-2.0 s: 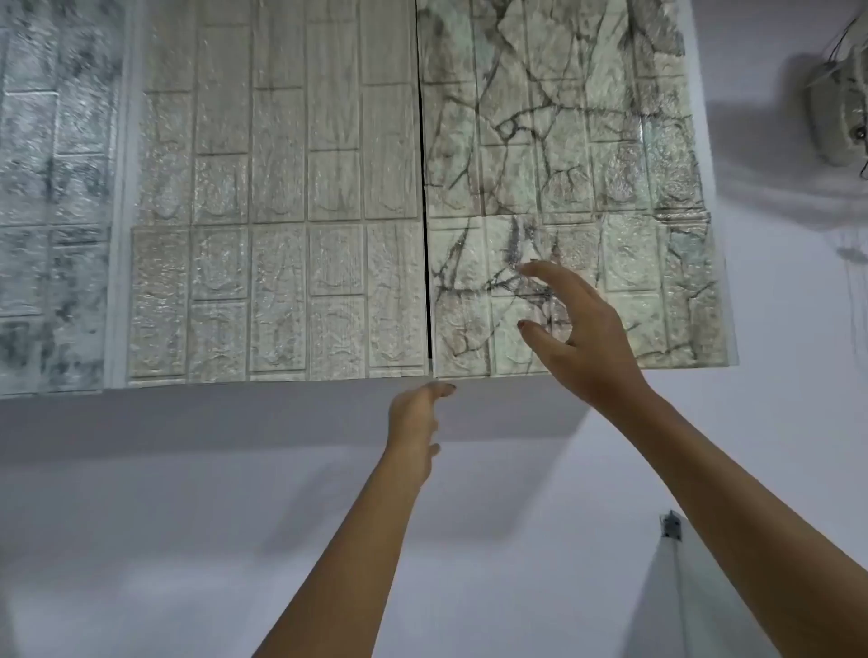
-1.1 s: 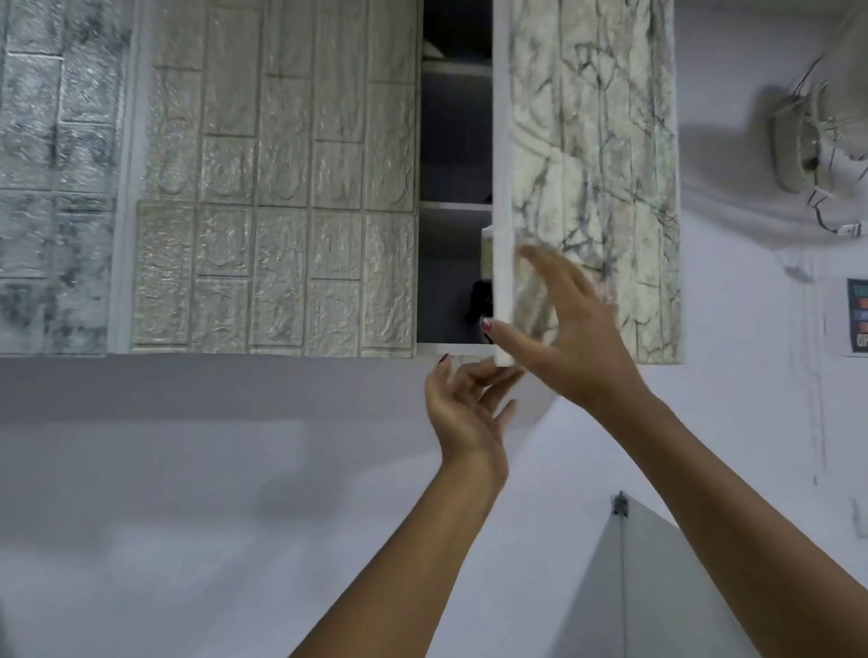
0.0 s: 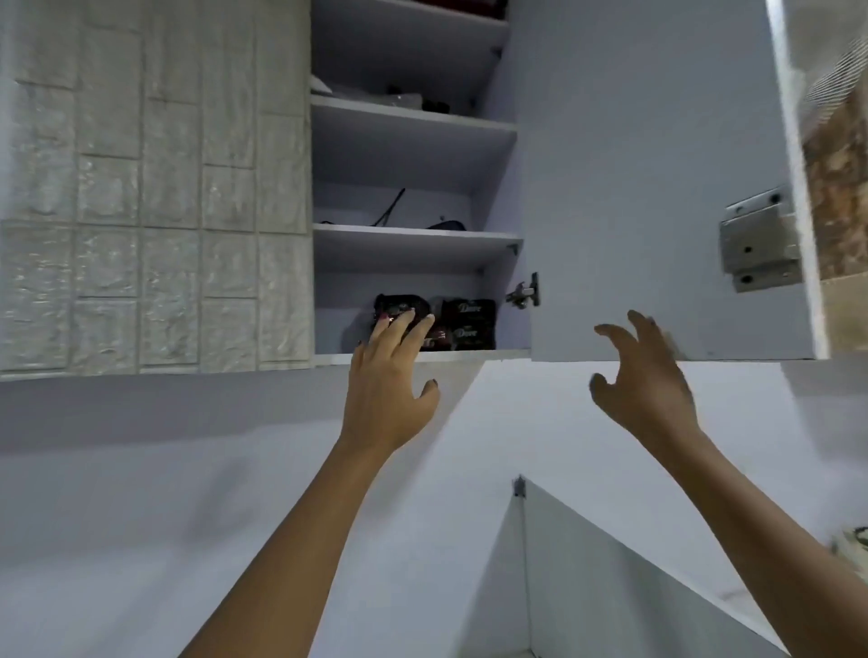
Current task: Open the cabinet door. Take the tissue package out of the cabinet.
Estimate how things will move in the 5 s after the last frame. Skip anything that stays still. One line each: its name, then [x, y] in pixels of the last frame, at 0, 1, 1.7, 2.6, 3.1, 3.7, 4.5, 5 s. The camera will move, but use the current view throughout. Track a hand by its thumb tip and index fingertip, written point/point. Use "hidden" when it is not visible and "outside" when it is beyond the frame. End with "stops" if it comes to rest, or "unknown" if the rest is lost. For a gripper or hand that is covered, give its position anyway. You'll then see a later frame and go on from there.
marble-patterned cabinet door: [654, 163] [536, 257] [536, 257] [536, 257] [536, 257] [536, 257] hidden hidden
beige brick-patterned cabinet door: [156, 174] [165, 200] outside outside outside outside hidden hidden
Dove plastic tissue package: [438, 338] [438, 338] [438, 338] [438, 338] [425, 337] [393, 376] outside outside
left hand: [433, 376]/[428, 311] [284, 390]/[250, 320] outside [309, 342]/[299, 301] [350, 337]/[346, 316] [350, 400]/[355, 387] outside outside
right hand: [605, 377]/[601, 325] [310, 325]/[301, 323] [139, 330]/[136, 302] [390, 333]/[388, 320] [396, 340]/[415, 319] [375, 401]/[397, 364] outside/[407, 650] outside

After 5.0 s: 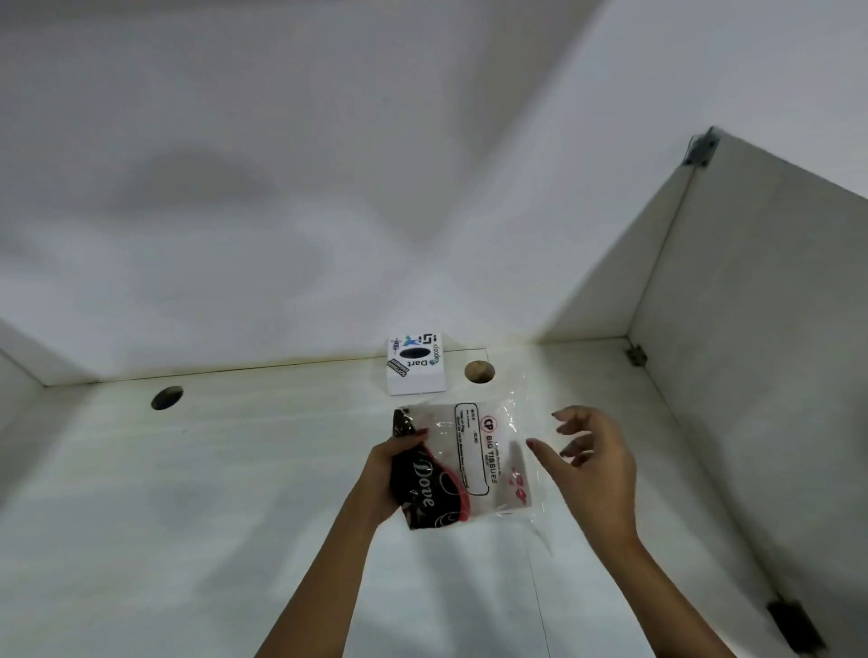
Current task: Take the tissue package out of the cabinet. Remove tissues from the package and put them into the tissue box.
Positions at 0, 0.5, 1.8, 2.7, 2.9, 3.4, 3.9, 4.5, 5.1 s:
Dove plastic tissue package: [464, 463] [432, 439] [401, 490] [399, 510] stops
stack of white tissues: [475, 459] [444, 435] [442, 418] [442, 491] stops
white tissue box with stickers: [415, 362] [415, 362] [415, 362] [415, 362] [412, 345] [423, 342] [420, 390] [415, 382] [465, 351]
grey square tissue box lid: hidden hidden hidden hidden hidden [413, 357] [410, 368] [405, 387] [380, 385]
left hand: [428, 440]/[441, 441] [396, 412]/[416, 418] [390, 438]/[392, 442] [396, 363]/[386, 367] [399, 342]/[406, 351] [386, 351]/[411, 353] [411, 347]/[457, 363] [399, 379]/[427, 375] [344, 350]/[391, 342]
right hand: [532, 441]/[548, 421] [474, 418]/[476, 408] [440, 416]/[450, 412] [432, 377]/[457, 365] [407, 360]/[434, 355] [425, 371]/[437, 375] [432, 477]/[464, 354] [424, 461]/[461, 319] [507, 414]/[494, 360]

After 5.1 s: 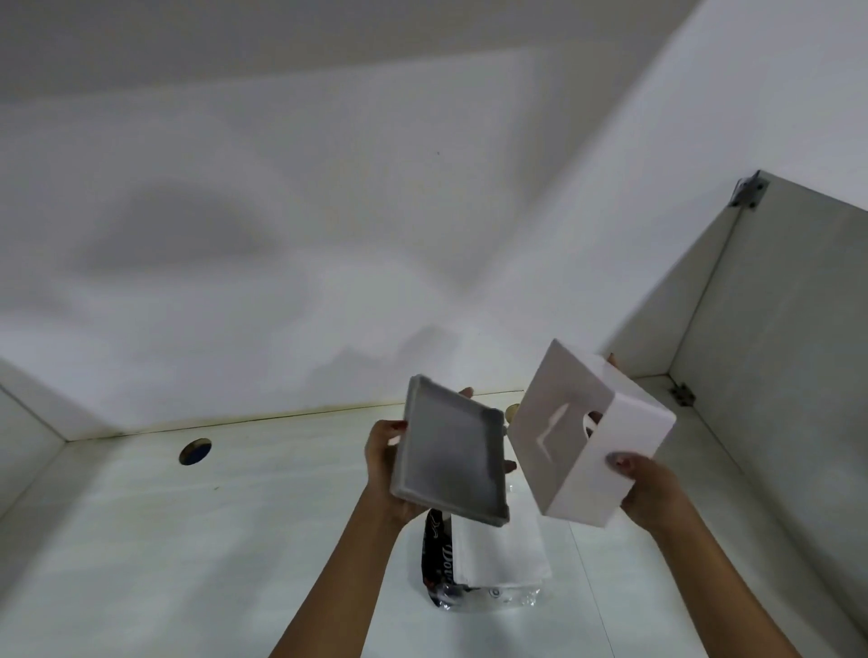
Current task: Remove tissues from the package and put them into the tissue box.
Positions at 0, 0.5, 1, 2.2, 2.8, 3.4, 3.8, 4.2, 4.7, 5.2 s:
stack of white tissues: [499, 552] [499, 552] [499, 552] [484, 519] [577, 471] [575, 474] [554, 505] [565, 503] stops
white tissue box with stickers: [587, 431] [543, 465] [565, 466] [599, 463] stops
grey square tissue box lid: [452, 450] [389, 493] [390, 504] stops
left hand: [418, 416]/[464, 404] [377, 464]/[387, 482] [377, 492]/[357, 515] [465, 484]/[470, 477] [562, 446]/[555, 459] [556, 474]/[547, 461] [543, 510]/[531, 491] [537, 481]/[529, 485] [528, 481]/[523, 470] [533, 487]/[516, 471]
right hand: [628, 496]/[590, 427] [581, 458]/[553, 452] [600, 476]/[594, 482] [524, 503]/[532, 480] [608, 463]/[605, 472] [603, 474]/[613, 473] [592, 494]/[593, 485] [580, 484]/[590, 457] [580, 477]/[584, 462] [576, 486]/[589, 461]

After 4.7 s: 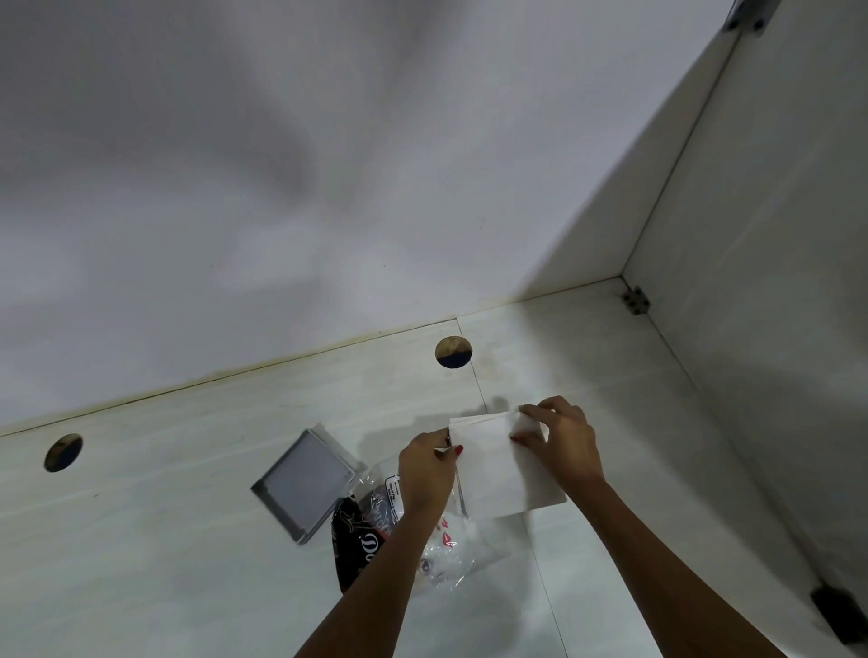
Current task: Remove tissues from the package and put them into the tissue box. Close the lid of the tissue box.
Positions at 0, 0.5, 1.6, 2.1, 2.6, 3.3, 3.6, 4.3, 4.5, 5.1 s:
stack of white tissues: [502, 464] [504, 464] [501, 457] [495, 459] [489, 501] [483, 502] [484, 503] [499, 507] stops
grey square tissue box lid: [306, 483] [306, 483] [306, 483] [306, 483] [306, 483] [306, 483] [306, 483] [311, 482] [312, 483] [309, 423]
left hand: [457, 447]/[452, 431] [465, 447]/[445, 431] [502, 515]/[477, 458] [496, 475]/[473, 424] [481, 526]/[469, 475] [477, 537]/[453, 478] [470, 537]/[455, 491] [272, 510]/[249, 500] [265, 505]/[267, 517] [214, 418]/[246, 409]
right hand: [517, 434]/[521, 412] [514, 439]/[528, 406] [509, 518]/[513, 443] [498, 486]/[499, 415] [487, 532]/[488, 459] [520, 567]/[513, 486] [515, 599]/[515, 512] [355, 479]/[350, 456] [325, 469]/[329, 438] [324, 378]/[314, 379]

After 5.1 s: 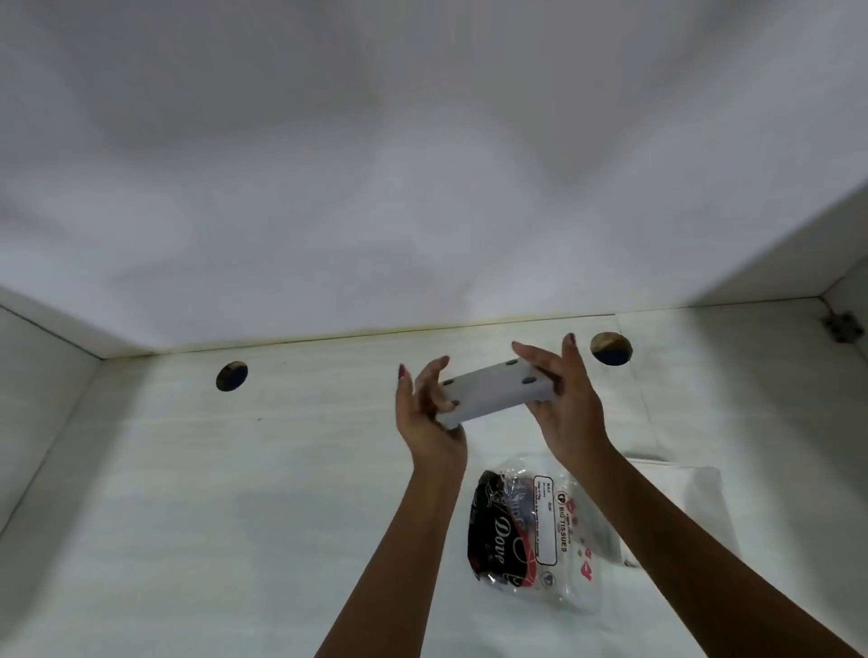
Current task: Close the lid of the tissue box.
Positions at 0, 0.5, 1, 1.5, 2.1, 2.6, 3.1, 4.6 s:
grey square tissue box lid: [494, 391] [662, 492] [662, 505] [651, 513] [656, 514] [652, 513] [649, 512] [649, 526]
left hand: [426, 367]/[454, 365] [640, 501]/[626, 454] [629, 512]/[608, 449] [617, 500]/[591, 452] [631, 508]/[589, 454] [632, 498]/[626, 470] [625, 501]/[627, 474] [606, 472]/[611, 475]
right hand: [544, 348]/[522, 348] [718, 515]/[720, 469] [714, 520]/[728, 463] [696, 518]/[706, 481] [691, 514]/[716, 470] [682, 511]/[702, 468] [684, 504]/[700, 465] [687, 475]/[682, 468]

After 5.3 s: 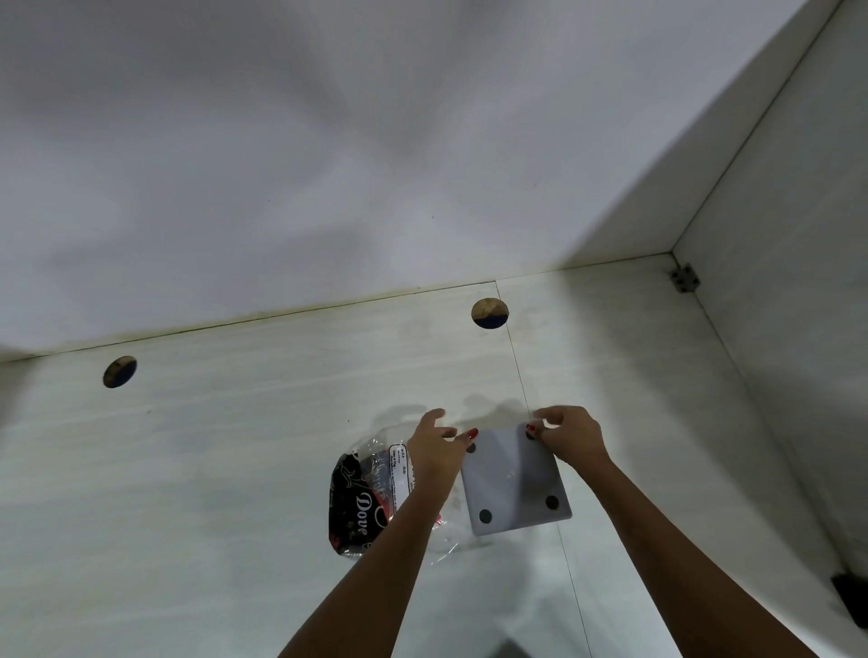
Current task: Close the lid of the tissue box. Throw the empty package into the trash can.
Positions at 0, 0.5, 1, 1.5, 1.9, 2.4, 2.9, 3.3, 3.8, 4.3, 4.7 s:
Dove plastic tissue package: [382, 495] [382, 495] [382, 495] [382, 495] [382, 495] [382, 495] [382, 495] [382, 495] [393, 511] [406, 522] [557, 622]
white tissue box with stickers: [514, 497] [515, 493] [490, 337] [437, 375] [374, 371] [373, 327] [374, 312] stops
grey square tissue box lid: [513, 479] [513, 479] [509, 373] hidden hidden hidden hidden hidden hidden hidden hidden
left hand: [473, 431]/[457, 420] [470, 425]/[476, 447] [403, 348]/[435, 336] [366, 353]/[408, 349] [356, 363]/[381, 351] [366, 343]/[336, 334] [353, 346]/[344, 317] [352, 384]/[332, 355] [341, 518]/[356, 483] [366, 535]/[352, 511] outside
right hand: [533, 427]/[536, 414] [537, 423]/[535, 430] [571, 309]/[552, 306] [462, 378]/[494, 321] [416, 354]/[440, 329] [387, 330]/[392, 321] [380, 313]/[398, 324] [403, 367]/[423, 347] [371, 595]/[426, 449] [398, 550]/[378, 542] outside/[589, 623]

